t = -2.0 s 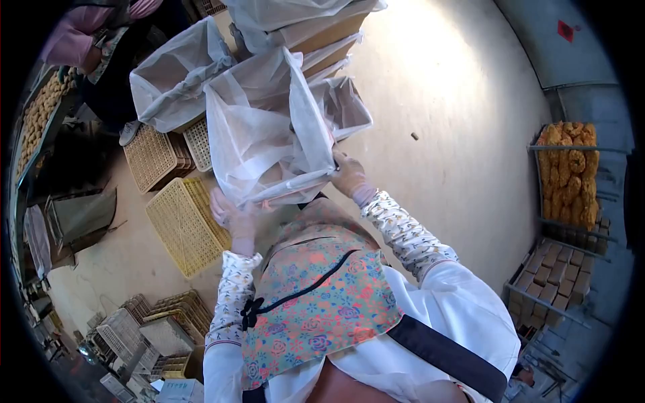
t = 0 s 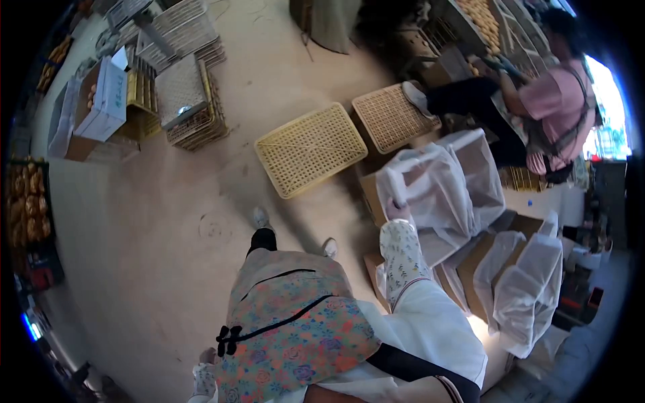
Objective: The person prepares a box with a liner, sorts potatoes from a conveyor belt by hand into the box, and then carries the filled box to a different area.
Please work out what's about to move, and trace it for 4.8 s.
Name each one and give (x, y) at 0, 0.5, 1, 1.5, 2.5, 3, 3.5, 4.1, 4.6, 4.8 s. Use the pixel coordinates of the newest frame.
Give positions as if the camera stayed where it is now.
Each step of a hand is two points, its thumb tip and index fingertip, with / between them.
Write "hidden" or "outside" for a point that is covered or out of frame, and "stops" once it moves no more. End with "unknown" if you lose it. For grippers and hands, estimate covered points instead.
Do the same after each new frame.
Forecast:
left hand: (214, 340)/(217, 342) (135, 166)/(140, 171) (152, 155)/(149, 166) outside/(239, 2) outside outside outside outside outside outside
right hand: (405, 197)/(395, 195) (339, 205)/(335, 212) (291, 80)/(287, 83) (298, 93)/(299, 97) outside outside outside/(478, 1) outside outside outside

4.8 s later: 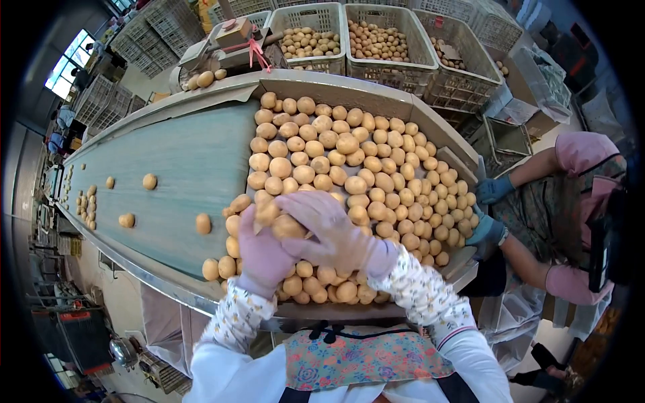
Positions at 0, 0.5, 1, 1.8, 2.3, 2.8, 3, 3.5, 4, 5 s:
knobbly potato: (266, 210) (241, 230) (211, 216) (171, 11) hidden hidden hidden hidden hidden hidden
rough brown potato: (289, 228) (260, 249) (242, 246) hidden hidden hidden hidden hidden hidden hidden
round potato: hidden (285, 141) (244, 209) hidden hidden hidden hidden hidden hidden hidden
left hand: (264, 210)/(292, 202) (224, 225)/(250, 209) (191, 212)/(228, 188) (163, 28)/(186, 28) (318, 290)/(324, 301) (311, 281)/(321, 287) (249, 211)/(242, 201) (260, 211)/(250, 201) (293, 280)/(294, 249) (313, 281)/(320, 240)
right hand: (297, 214)/(295, 190) (283, 151)/(282, 140) (411, 150)/(374, 134) (370, 267)/(360, 256) (334, 290)/(325, 262) (338, 295)/(326, 277) (343, 237)/(347, 207) (344, 215)/(352, 186) (424, 92)/(450, 55) (341, 286)/(337, 257)

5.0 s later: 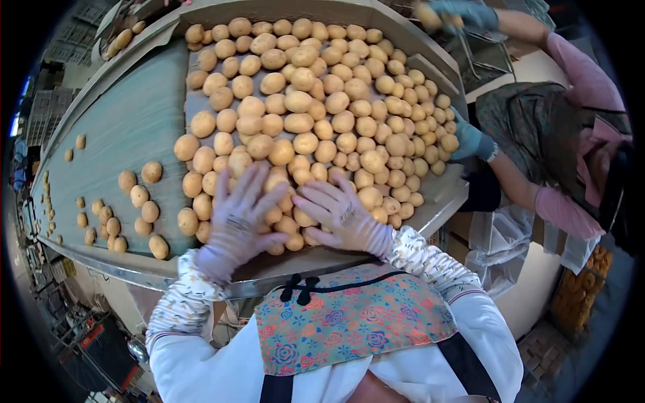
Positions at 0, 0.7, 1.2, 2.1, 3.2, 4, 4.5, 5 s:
yellow potato: hidden (342, 122) outside hidden hidden hidden hidden hidden
yellow potato: hidden hidden hidden hidden (292, 138) outside hidden hidden
left hand: (278, 231)/(275, 180) (290, 227)/(288, 220) (265, 229)/(282, 222) (267, 256)/(275, 243) (266, 220)/(234, 184) (283, 214)/(269, 180) (298, 246)/(294, 200) (214, 182)/(189, 148)
right hand: (312, 231)/(301, 196) (335, 136)/(348, 118) outside (297, 233)/(284, 214) (265, 145)/(268, 144) outside (319, 192)/(323, 149) (359, 178)/(368, 143)

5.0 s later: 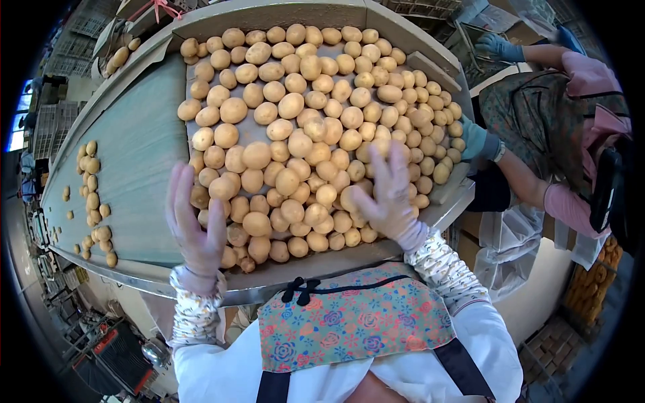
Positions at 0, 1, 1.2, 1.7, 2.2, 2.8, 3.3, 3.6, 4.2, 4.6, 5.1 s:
yellow potato: hidden hidden (280, 190) (288, 201) hidden hidden hidden hidden hidden hidden hidden
large blemished potato: (200, 196) (200, 196) (200, 196) (200, 196) (185, 205) (184, 205) (263, 223) hidden hidden hidden hidden
small blemished potato: (247, 264) (247, 264) (247, 264) (236, 257) (223, 248) hidden hidden hidden hidden hidden hidden
left hand: (217, 198)/(190, 168) (153, 221)/(171, 216) (162, 215)/(174, 212) (244, 244)/(225, 225) (196, 217)/(167, 197) (198, 219)/(166, 194) (279, 247)/(227, 193) (237, 240)/(223, 219) (174, 238)/(174, 227) (228, 233)/(222, 254) (185, 152)/(177, 133)
right hand: (360, 185)/(367, 151) (272, 218)/(270, 205) (287, 213)/(284, 202) (283, 222)/(273, 207) (240, 269)/(232, 258) (253, 268)/(239, 257) (253, 247)/(241, 204) outside (329, 184)/(329, 149) (223, 174)/(211, 164) (242, 197)/(232, 177)

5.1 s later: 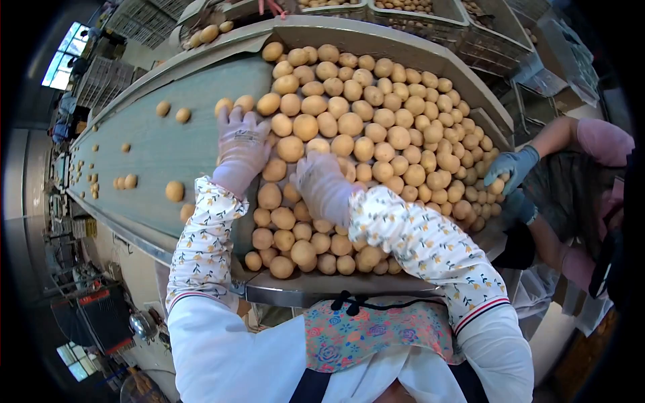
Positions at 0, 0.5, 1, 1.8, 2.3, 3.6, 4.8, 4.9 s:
left hand: (267, 145)/(263, 125) (303, 176)/(303, 166) (299, 220)/(306, 191) (299, 203)/(280, 205) (298, 207)/(279, 212) (316, 210)/(302, 219) (252, 182)/(247, 174) (255, 179)/(245, 162)
right hand: (314, 202)/(307, 182) (368, 219)/(361, 190) (485, 33)/(498, 11) (408, 258)/(411, 232) (441, 224)/(452, 205) (459, 216)/(458, 197) (414, 137)/(424, 97) (397, 179)/(407, 147)

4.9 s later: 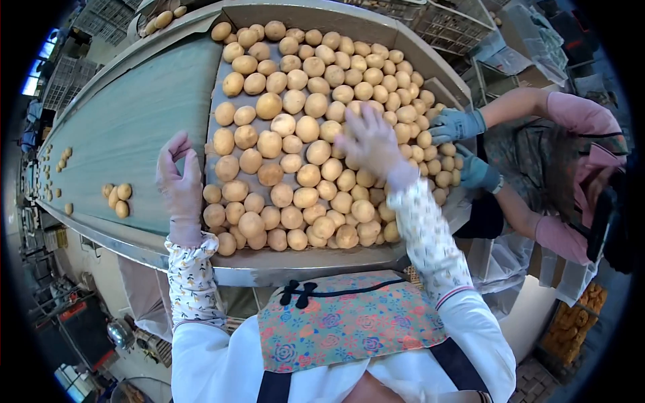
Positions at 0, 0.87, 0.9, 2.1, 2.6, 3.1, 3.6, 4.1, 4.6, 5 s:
pale oval potato: hidden (371, 170) (372, 166) (386, 140) (409, 150) (373, 207) hidden hidden hidden hidden
left hand: (191, 151)/(182, 135) (201, 148)/(181, 125) (203, 149)/(185, 126) (225, 161)/(217, 159) (230, 158)/(224, 157) (229, 160)/(228, 151) (365, 259)/(365, 267) (362, 260)/(365, 259) (385, 257)/(375, 275) (381, 262)/(371, 278)
right hand: (339, 145)/(349, 112) (367, 191)/(364, 167) (368, 189)/(367, 164) (389, 148)/(379, 121) (406, 157)/(401, 130) (367, 221)/(383, 184) (351, 263)/(348, 248) (347, 257)/(340, 248) (334, 257)/(322, 243) (347, 267)/(331, 259)

